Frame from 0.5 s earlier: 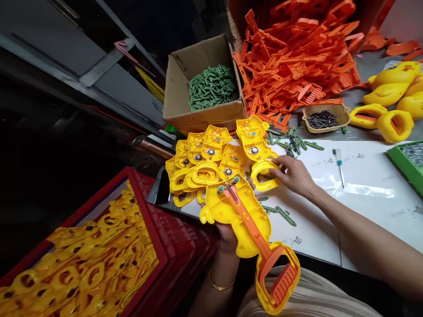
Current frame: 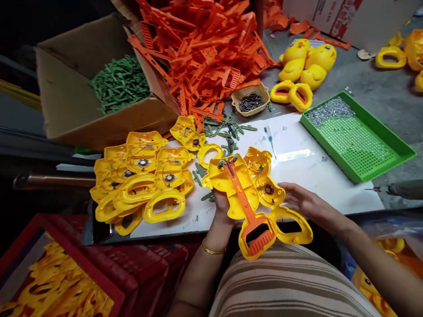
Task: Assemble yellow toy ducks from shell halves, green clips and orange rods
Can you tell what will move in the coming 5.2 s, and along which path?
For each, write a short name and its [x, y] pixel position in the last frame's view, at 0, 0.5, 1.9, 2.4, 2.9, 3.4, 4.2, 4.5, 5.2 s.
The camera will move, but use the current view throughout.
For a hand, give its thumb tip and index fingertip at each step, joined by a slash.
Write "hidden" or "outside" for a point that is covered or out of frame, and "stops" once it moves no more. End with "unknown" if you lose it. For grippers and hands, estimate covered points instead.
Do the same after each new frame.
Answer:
yellow duck shell half with orange rod: [242, 195] hidden [262, 195] [260, 195] [257, 196] [256, 194] [262, 193] [261, 193] [261, 189]
yellow duck shell half with wired speaker: [270, 191] [300, 192] [262, 188] [260, 188] [257, 190] [256, 188] [262, 187] [260, 187] [262, 182]
right hand: [292, 202]/[276, 189] [304, 177]/[280, 179] [260, 199]/[265, 168] [260, 200]/[261, 169] [258, 204]/[258, 172] [257, 202]/[258, 171] [263, 199]/[262, 166] stops

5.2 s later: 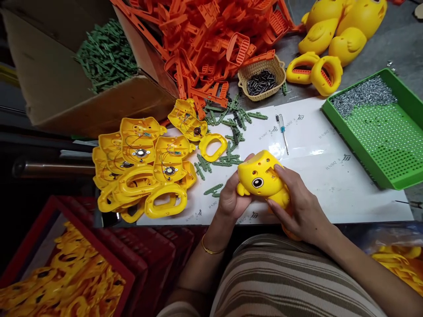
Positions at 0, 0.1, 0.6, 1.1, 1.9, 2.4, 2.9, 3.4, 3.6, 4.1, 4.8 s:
yellow duck shell half with orange rod: [271, 192] [271, 194] [271, 193] [274, 207] [279, 209] stops
yellow duck shell half with wired speaker: [274, 188] [274, 190] [275, 196] [277, 203] [281, 204] [280, 204] [281, 204] [280, 205] [280, 205] [277, 206] [281, 206]
small screwdriver with clear and blue handle: [283, 131] [283, 131] [283, 131] [283, 131] [308, 149] [291, 168] [316, 173] [306, 185] [327, 184] [296, 207] [326, 185]
left hand: [241, 169]/[255, 158] [251, 177]/[255, 158] [262, 194]/[259, 161] [255, 189]/[258, 166] [260, 189]/[268, 165] [261, 189]/[268, 168] [259, 189]/[269, 167] [259, 189]/[273, 175] [261, 190]/[272, 176] [262, 191]/[272, 178] [263, 190]/[272, 171]
right hand: [271, 203]/[273, 168] [273, 204]/[275, 169] [280, 211]/[278, 180] [287, 166]/[287, 144] [292, 160]/[301, 149] [280, 175]/[278, 174] [295, 177]/[307, 173] [288, 186]/[292, 187] [300, 183]/[312, 184] [273, 202]/[275, 207] [302, 182]/[319, 183]

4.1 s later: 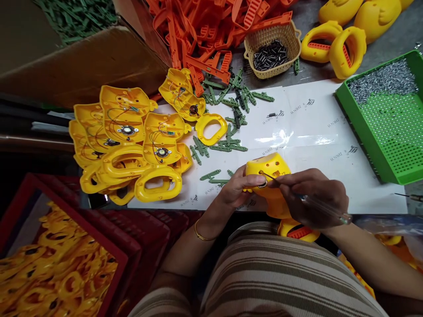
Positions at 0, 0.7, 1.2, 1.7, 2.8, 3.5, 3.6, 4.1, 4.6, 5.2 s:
yellow duck shell half with orange rod: [279, 201] [280, 199] [285, 200] [283, 199] [299, 195] [296, 198] [298, 198] [299, 197] [291, 198] [294, 198]
yellow duck shell half with wired speaker: [279, 195] [283, 195] [287, 196] [287, 195] [301, 208] [299, 209] [300, 210] [300, 207] [294, 197] [296, 196]
small screwdriver with clear and blue handle: [303, 197] [348, 175] [334, 177] [359, 152] [299, 123] stops
left hand: [265, 179]/[275, 167] [266, 178]/[275, 159] [267, 178]/[274, 156] [265, 177]/[275, 153] [303, 197]/[290, 156] [294, 185]/[286, 154] [295, 186]/[287, 154] [296, 193]/[296, 171] [285, 166]/[282, 158] [311, 206]/[303, 187]
right hand: [277, 191]/[280, 196] [314, 171]/[337, 172] [302, 175]/[316, 176] [327, 147]/[333, 147] [311, 200]/[303, 163] [304, 198]/[297, 157] [297, 207]/[303, 153] [309, 198]/[304, 161] [307, 164]/[284, 160] [325, 158]/[297, 167]

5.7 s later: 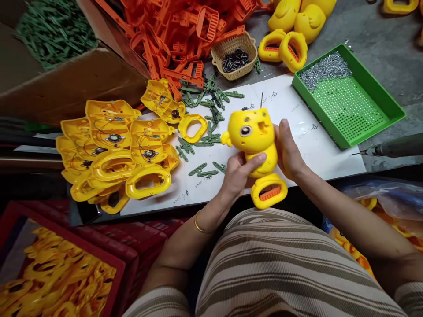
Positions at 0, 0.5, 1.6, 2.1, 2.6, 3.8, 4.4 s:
yellow duck shell half with orange rod: [258, 157] [258, 126] [247, 109] [244, 110] [251, 109] [258, 126] [264, 164]
yellow duck shell half with wired speaker: [259, 153] [260, 123] [254, 105] [250, 105] [253, 104] [268, 124] [259, 169]
left hand: [267, 154]/[265, 148] [267, 163]/[268, 170] [247, 135]/[257, 154] [249, 128]/[261, 139] [260, 136]/[260, 143] [242, 136]/[257, 127] [226, 137]/[260, 132]
right hand: [281, 125]/[259, 139] [277, 142]/[277, 161] [257, 157]/[262, 149] [259, 157]/[259, 143] [280, 139]/[275, 157] [277, 141]/[265, 155] [292, 162]/[293, 151]

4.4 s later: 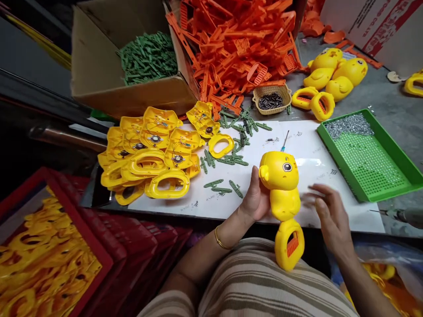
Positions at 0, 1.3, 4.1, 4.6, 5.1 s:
yellow duck shell half with orange rod: [283, 197] [278, 209] [277, 141] [280, 136] [300, 206]
yellow duck shell half with wired speaker: [276, 201] [270, 211] [286, 145] [294, 141] [290, 209]
left hand: [253, 164]/[282, 165] [263, 168]/[278, 172] unknown
right hand: [309, 201]/[310, 190] [257, 193]/[264, 169] [312, 119]/[328, 96] [327, 97]/[345, 63] [271, 175]/[287, 136]

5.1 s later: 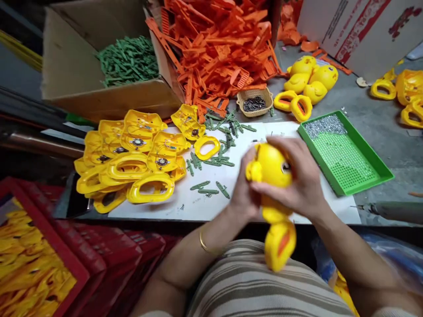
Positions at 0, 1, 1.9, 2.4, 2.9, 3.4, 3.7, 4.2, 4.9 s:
yellow duck shell half with orange rod: [276, 199] [276, 212] [274, 195] [267, 201] [271, 199] [269, 202] [266, 202] stops
yellow duck shell half with wired speaker: [267, 203] [268, 215] [268, 198] [268, 200] [272, 208] [272, 200] [269, 200] stops
small screwdriver with clear and blue handle: [267, 146] [267, 146] [267, 146] [267, 146] [267, 146] [267, 146] [266, 146] [308, 151] [295, 176]
left hand: [258, 145]/[273, 150] [250, 172]/[273, 171] [254, 161]/[270, 164] [257, 191]/[260, 174] [269, 199]/[263, 174] [267, 190]/[260, 171] [263, 187]/[257, 170] [261, 184]/[255, 171] [260, 183]/[255, 172]
right hand: [249, 171]/[262, 133] [261, 187]/[262, 163] [257, 184]/[263, 157] [271, 194]/[276, 163] [273, 202]/[273, 178] [280, 169]/[274, 160] [266, 150]/[260, 149] [303, 148]/[308, 145] [282, 183]/[281, 177]

